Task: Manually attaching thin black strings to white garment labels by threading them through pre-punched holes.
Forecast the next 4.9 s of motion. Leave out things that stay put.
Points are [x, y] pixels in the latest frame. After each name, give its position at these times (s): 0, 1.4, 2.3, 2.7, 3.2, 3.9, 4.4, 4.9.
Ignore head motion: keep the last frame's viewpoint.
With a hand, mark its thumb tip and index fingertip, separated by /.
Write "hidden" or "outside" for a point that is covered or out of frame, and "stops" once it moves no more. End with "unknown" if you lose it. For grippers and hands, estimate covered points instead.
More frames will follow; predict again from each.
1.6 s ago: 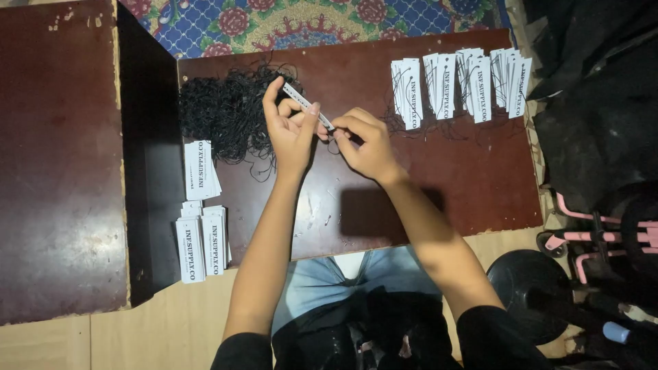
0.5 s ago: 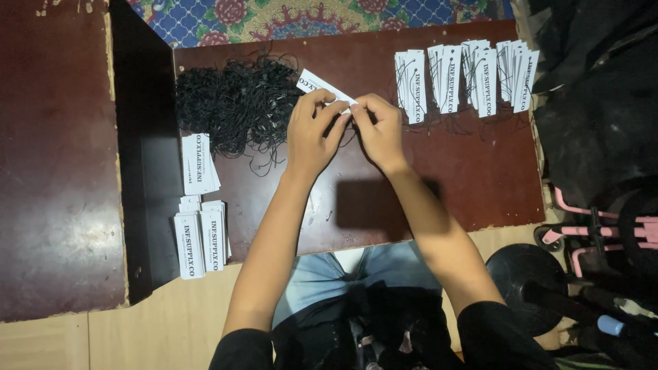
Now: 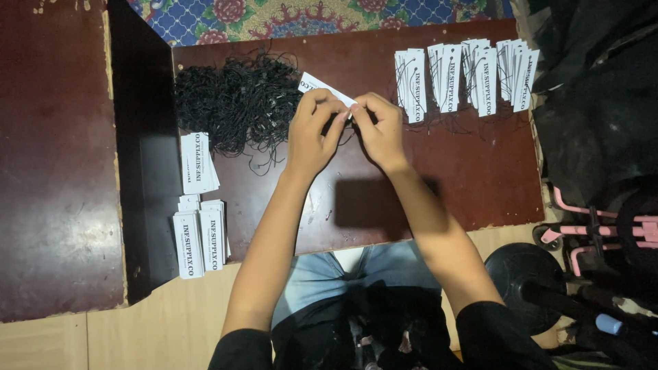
white garment label: [327, 95] [362, 129] [347, 103] [327, 95] [331, 96] [466, 68] [467, 77] [482, 75]
thin black string: [350, 123] [362, 140] [349, 105] [339, 103] [336, 100] hidden hidden hidden
left hand: [345, 110]/[345, 111] [358, 130]/[358, 125] [346, 110]/[343, 112] [327, 99]/[323, 105] [332, 102]/[327, 106] [344, 111]/[347, 117] stops
right hand: [355, 104]/[350, 116] [375, 118]/[387, 125] [353, 110]/[356, 103] [351, 112]/[355, 107] [357, 104]/[357, 95] [461, 83]/[459, 82] [473, 99]/[471, 94] [466, 106]/[462, 104]

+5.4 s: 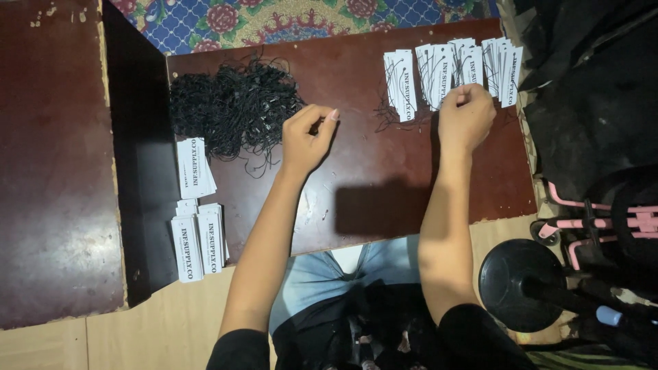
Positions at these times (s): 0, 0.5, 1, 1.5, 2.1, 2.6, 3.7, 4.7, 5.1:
thin black string: hidden hidden [301, 132] [312, 124] [333, 105] [317, 107] [319, 119] [304, 118] [291, 119]
left hand: [334, 111]/[338, 122] [274, 87]/[285, 94] [276, 86]/[287, 93] [294, 95]/[298, 79] [294, 95]/[294, 116] [250, 85]/[260, 109] [322, 106]/[310, 121] [282, 89]/[288, 107] [239, 85]/[256, 107]
right hand: [459, 99]/[456, 99] [320, 133]/[315, 123] [307, 139]/[307, 133] [316, 123]/[317, 123] [377, 99]/[373, 108] [360, 101]/[370, 122] [321, 120]/[323, 123] [311, 133]/[311, 127] [315, 123]/[311, 128]

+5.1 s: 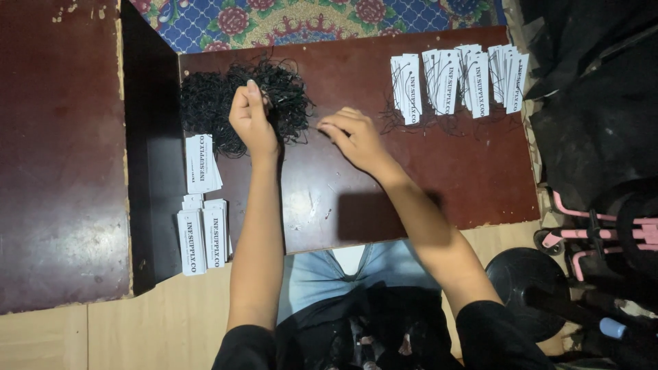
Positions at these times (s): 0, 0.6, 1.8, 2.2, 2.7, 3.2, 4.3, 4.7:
thin black string: [298, 118] [345, 112] [324, 116] [335, 119] [334, 121] [331, 133] stops
left hand: [249, 83]/[264, 105] [349, 120]/[349, 107] [302, 99]/[300, 110] [340, 119]/[321, 131] [337, 114]/[319, 132] [309, 101]/[309, 92] [211, 173]/[194, 161] [202, 172]/[186, 156]
right hand: [322, 122]/[318, 127] [356, 108]/[350, 117] [341, 123]/[342, 124] [336, 126]/[328, 112] [335, 122]/[330, 120] [337, 116]/[335, 116] stops

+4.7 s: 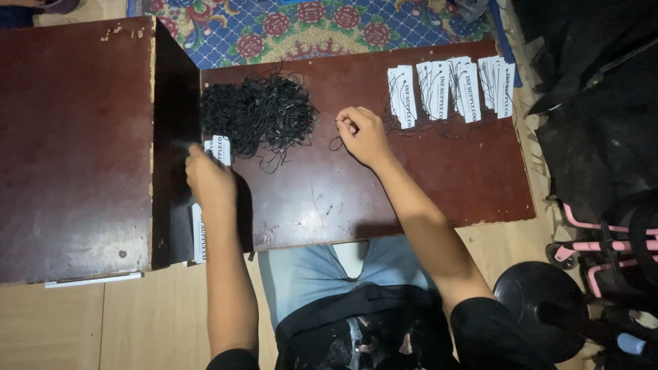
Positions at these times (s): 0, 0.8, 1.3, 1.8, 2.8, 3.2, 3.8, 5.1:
white garment label: [213, 155] [214, 152] [207, 145] [272, 121] [324, 119] [328, 120] [324, 115] [333, 139]
left hand: [217, 171]/[204, 156] [217, 165]/[214, 164] [207, 156]/[201, 153] [276, 131]/[274, 130] [325, 123]/[337, 134] [328, 127]/[333, 126] [322, 118]/[316, 106] [333, 120]/[334, 118]
right hand: [339, 123]/[340, 122] [340, 124]/[339, 123] [339, 123]/[339, 123] [338, 125]/[339, 123] [347, 112]/[345, 108] [349, 110]/[346, 108] [353, 108]/[345, 105] [339, 116]/[333, 115]

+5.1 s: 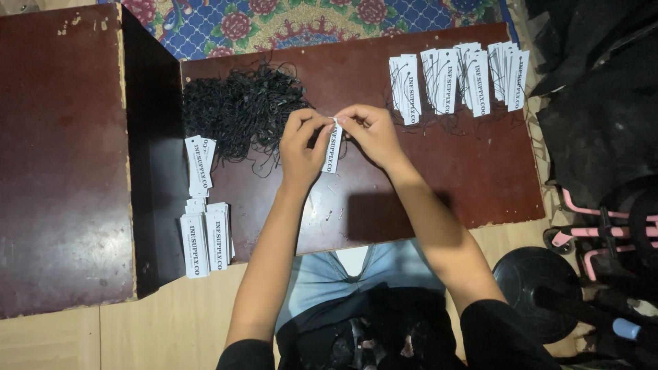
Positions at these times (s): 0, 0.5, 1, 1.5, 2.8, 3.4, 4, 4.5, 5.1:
white garment label: [332, 146] [329, 144] [355, 108] [384, 99] [343, 118] [436, 82] [488, 74] stops
thin black string: [340, 129] [338, 128] [346, 127] [366, 130] [346, 118] hidden hidden hidden hidden
left hand: [332, 123]/[332, 120] [319, 121]/[323, 125] [336, 132]/[325, 150] [344, 144]/[330, 156] [338, 127]/[334, 129] [333, 128]/[331, 136] [338, 131]/[335, 139] [328, 126]/[324, 138] [330, 126]/[328, 138]
right hand: [337, 117]/[331, 116] [336, 116]/[331, 115] [378, 88]/[370, 89] [416, 78]/[410, 77] [353, 110]/[348, 101] [447, 79]/[452, 69] [501, 80]/[501, 69] [486, 79]/[498, 65] [475, 75]/[495, 62]

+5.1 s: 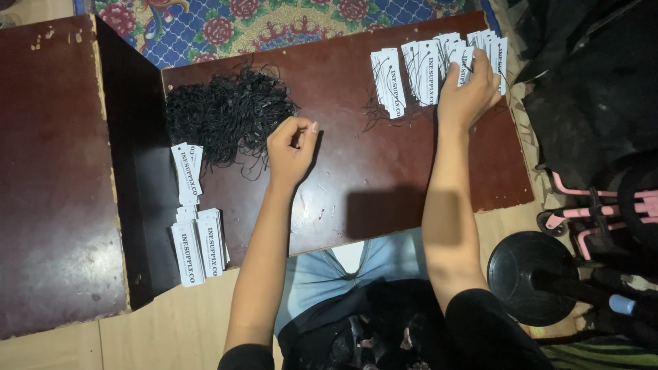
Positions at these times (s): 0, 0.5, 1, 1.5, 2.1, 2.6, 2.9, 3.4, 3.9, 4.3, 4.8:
thin black string: hidden hidden [299, 122] [312, 119] [309, 105] [322, 104] [325, 126] [314, 131] [306, 125] stops
left hand: [314, 124]/[313, 136] [277, 112]/[280, 118] [269, 107]/[276, 115] [312, 127]/[312, 115] [277, 107]/[277, 103] [272, 108]/[282, 116] [319, 132]/[326, 114] [310, 127]/[327, 131] [271, 109]/[278, 108] [253, 107]/[263, 106] [309, 123]/[314, 116]
right hand: [456, 64]/[474, 50] [403, 68]/[411, 63] [303, 131]/[305, 126] [315, 122]/[320, 123] [335, 103]/[335, 105] [363, 91]/[354, 93] [329, 116]/[320, 115] [314, 129]/[311, 131] [328, 129]/[325, 129] [337, 127]/[334, 128] [310, 126]/[314, 109]

